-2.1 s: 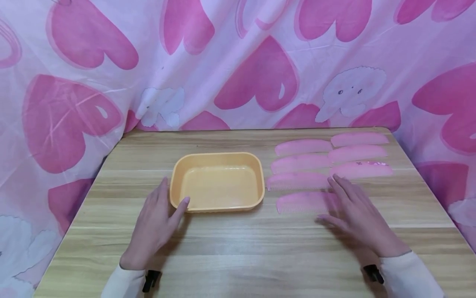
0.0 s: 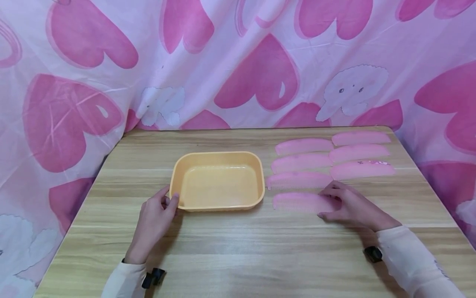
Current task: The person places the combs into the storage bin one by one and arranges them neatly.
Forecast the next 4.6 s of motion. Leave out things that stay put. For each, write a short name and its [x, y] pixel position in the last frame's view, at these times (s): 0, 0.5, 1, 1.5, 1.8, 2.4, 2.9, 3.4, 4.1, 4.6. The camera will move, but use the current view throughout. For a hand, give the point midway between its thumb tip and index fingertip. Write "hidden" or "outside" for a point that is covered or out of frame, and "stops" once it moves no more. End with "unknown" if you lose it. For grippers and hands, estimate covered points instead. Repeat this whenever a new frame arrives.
pink plastic comb: [306, 202] [307, 202] [305, 186] [276, 169] [252, 164] [220, 171] [218, 177] [217, 181] stops
right hand: [320, 208] [323, 209] [326, 192] [295, 173] [269, 169] [235, 173] [228, 178] [229, 183] [230, 185] [237, 168]

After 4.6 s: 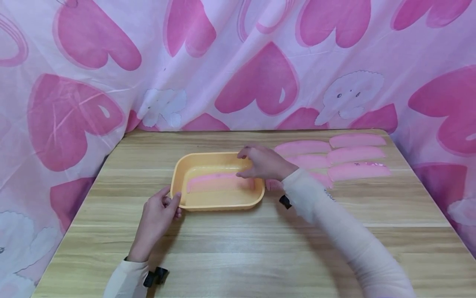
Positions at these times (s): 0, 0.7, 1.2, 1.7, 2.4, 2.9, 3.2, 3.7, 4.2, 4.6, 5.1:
pink plastic comb: [300, 180] [300, 180] [300, 180] [300, 180] [300, 181] [299, 181] [299, 182] [299, 184] [301, 181] [303, 174] [304, 165]
right hand: [238, 168] [284, 162] [309, 169] [318, 178] [312, 183] [311, 184] [311, 187] [312, 189] [315, 186] [318, 180] [319, 171]

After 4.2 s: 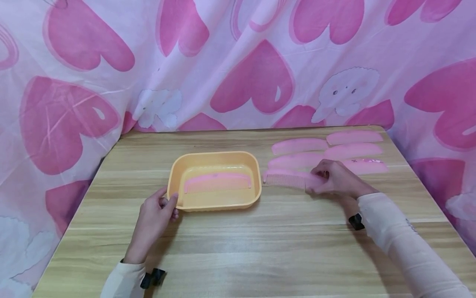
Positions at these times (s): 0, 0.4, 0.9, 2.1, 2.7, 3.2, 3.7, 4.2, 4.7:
pink plastic comb: [295, 180] [298, 173] [298, 164] [246, 158] [222, 165] [217, 174] [217, 179] stops
right hand: [312, 184] [315, 178] [316, 169] [267, 163] [243, 169] [234, 176] [231, 180] [234, 185] [235, 184]

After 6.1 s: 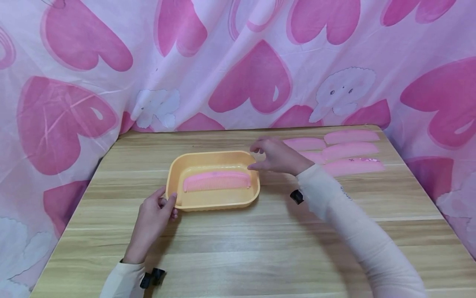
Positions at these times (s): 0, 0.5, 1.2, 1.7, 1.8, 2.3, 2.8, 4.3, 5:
pink plastic comb: [297, 160] [297, 160] [297, 160] [297, 160] [297, 160] [294, 160] [290, 162] [289, 165] [289, 166]
right hand: [250, 162] [273, 159] [304, 162] [311, 160] [311, 159] [308, 160] [304, 164] [301, 170] [301, 170]

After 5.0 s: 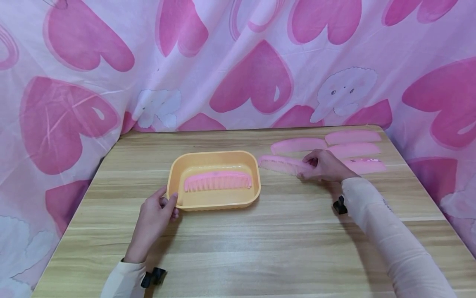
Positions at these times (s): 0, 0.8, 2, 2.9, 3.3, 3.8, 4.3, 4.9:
pink plastic comb: [290, 166] [289, 156] [250, 153] [218, 166] [215, 174] [216, 177] stops
right hand: [302, 170] [305, 162] [270, 158] [235, 168] [230, 174] [230, 179] [234, 182] [256, 159]

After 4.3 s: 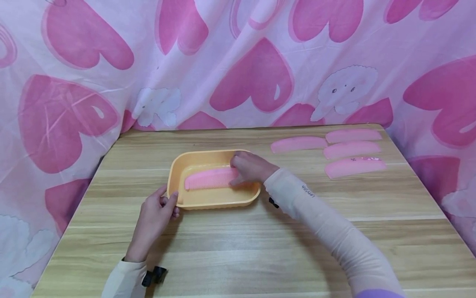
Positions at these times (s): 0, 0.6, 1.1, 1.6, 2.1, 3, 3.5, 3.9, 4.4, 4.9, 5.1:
pink comb with flower print: [356, 166] [356, 166] [356, 166] [356, 166] [348, 168] [335, 171] [310, 171] [307, 171] [303, 172] stops
right hand: [234, 181] [257, 158] [310, 158] [359, 166] unknown

